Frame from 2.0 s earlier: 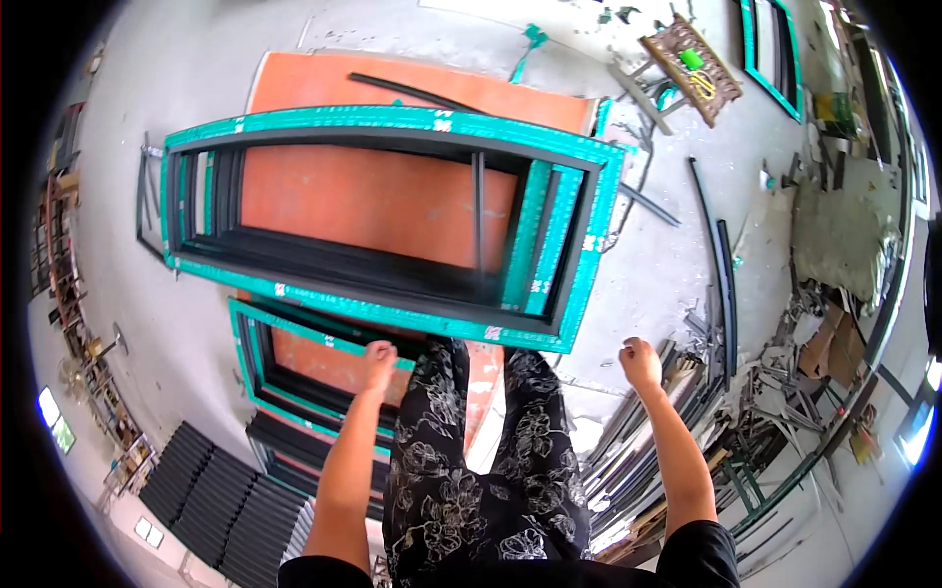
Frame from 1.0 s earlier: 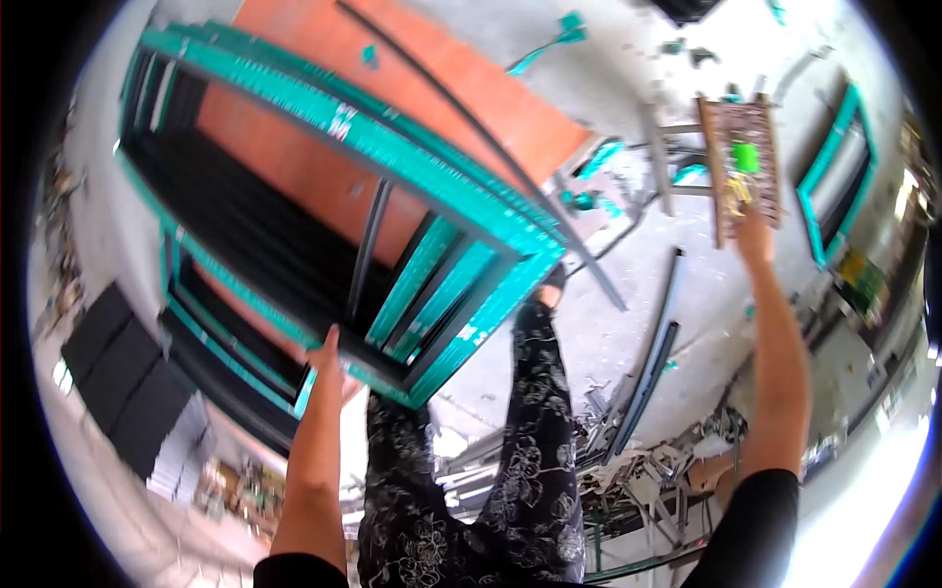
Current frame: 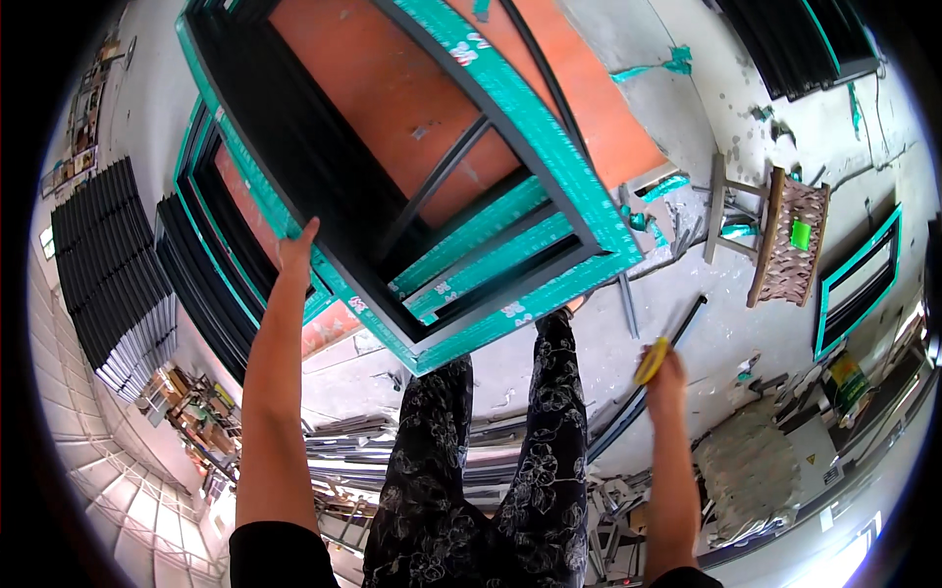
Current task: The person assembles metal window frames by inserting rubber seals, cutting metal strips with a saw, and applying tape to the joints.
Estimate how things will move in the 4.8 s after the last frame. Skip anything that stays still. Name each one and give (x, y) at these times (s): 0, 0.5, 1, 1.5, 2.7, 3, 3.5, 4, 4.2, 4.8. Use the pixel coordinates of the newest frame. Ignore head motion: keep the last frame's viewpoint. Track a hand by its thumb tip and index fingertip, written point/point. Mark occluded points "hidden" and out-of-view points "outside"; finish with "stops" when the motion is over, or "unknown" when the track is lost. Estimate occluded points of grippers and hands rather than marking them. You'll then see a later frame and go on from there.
black window frame with teal film: (397, 162) (407, 160) (446, 160) (476, 150) (368, 130) (389, 132) stops
yellow-handled scissors: (653, 359) (555, 350) (691, 338) (772, 247) (346, 190) (396, 163) (408, 159) stops
left hand: (318, 220)/(306, 236) (370, 233)/(337, 252) (466, 292)/(439, 314) (537, 269)/(516, 294) (381, 233)/(377, 249) (354, 207)/(352, 220) (380, 229)/(379, 244) (374, 234)/(371, 245) (360, 232)/(359, 243) (379, 233)/(378, 243)
right hand: (662, 350)/(657, 342) (591, 314)/(609, 312) (697, 307)/(711, 305) (763, 226)/(776, 229) (442, 196)/(458, 168) (463, 179)/(470, 147) stops

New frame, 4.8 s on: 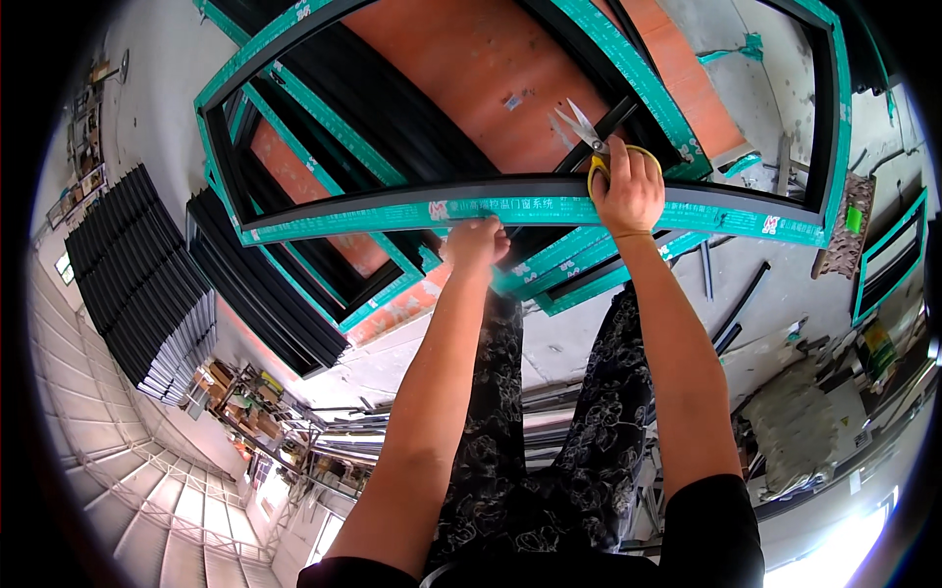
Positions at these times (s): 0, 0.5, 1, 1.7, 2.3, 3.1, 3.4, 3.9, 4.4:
yellow-handled scissors: (603, 148) (604, 148) (608, 158) (609, 159) (606, 149) (607, 149) (605, 149) (620, 203) (580, 250)
strip of teal protective film: (493, 209) (493, 209) (493, 209) (493, 209) (493, 209) (502, 209) (509, 228) stops
right hand: (602, 169)/(613, 135) (600, 168)/(613, 136) (601, 165)/(613, 133) (602, 166)/(613, 134) (601, 166)/(613, 134) (597, 167)/(612, 137) (596, 168)/(612, 137) (607, 213)/(627, 187) (571, 243)/(564, 239)

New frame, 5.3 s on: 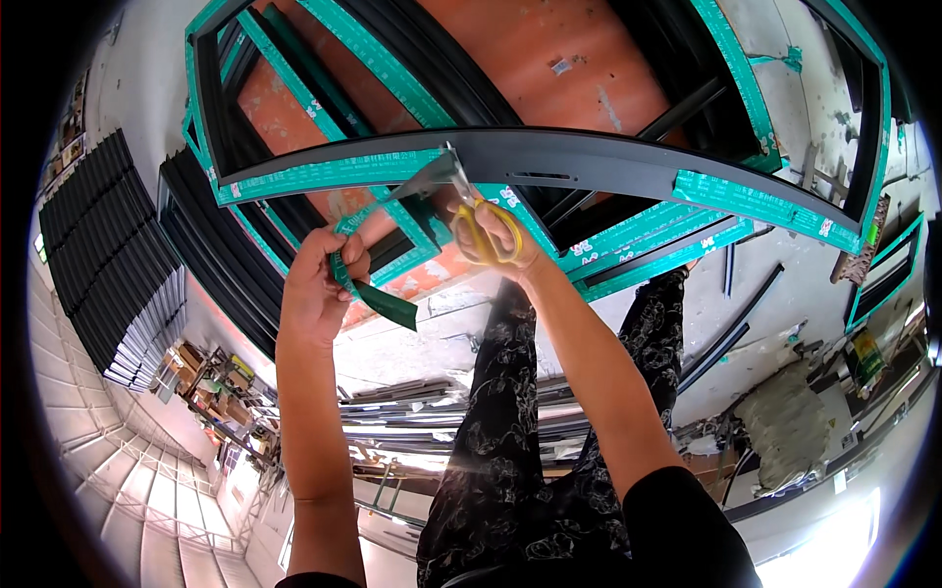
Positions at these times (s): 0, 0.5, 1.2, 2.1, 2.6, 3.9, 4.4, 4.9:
yellow-handled scissors: (475, 210) (729, 165) (817, 298) (858, 264) stops
green tape roll: (874, 232) (874, 232) (874, 232) (869, 251) (854, 340) (620, 552) (723, 531) (755, 507)
strip of teal protective film: (361, 279) (399, 356) hidden hidden hidden hidden hidden hidden
left hand: (338, 232)/(337, 260) (384, 377)/(379, 377) (597, 288)/(598, 281) (678, 326)/(677, 323) (810, 353)/(815, 314) (566, 491)/(560, 493) (635, 479)/(656, 494) (680, 456)/(686, 445)
right hand: (487, 200)/(454, 210) (730, 175)/(698, 130) (806, 292)/(808, 287) (853, 255)/(868, 245) (803, 348)/(844, 320) (697, 469)/(605, 401) (752, 464)/(672, 405) (769, 447)/(671, 413)

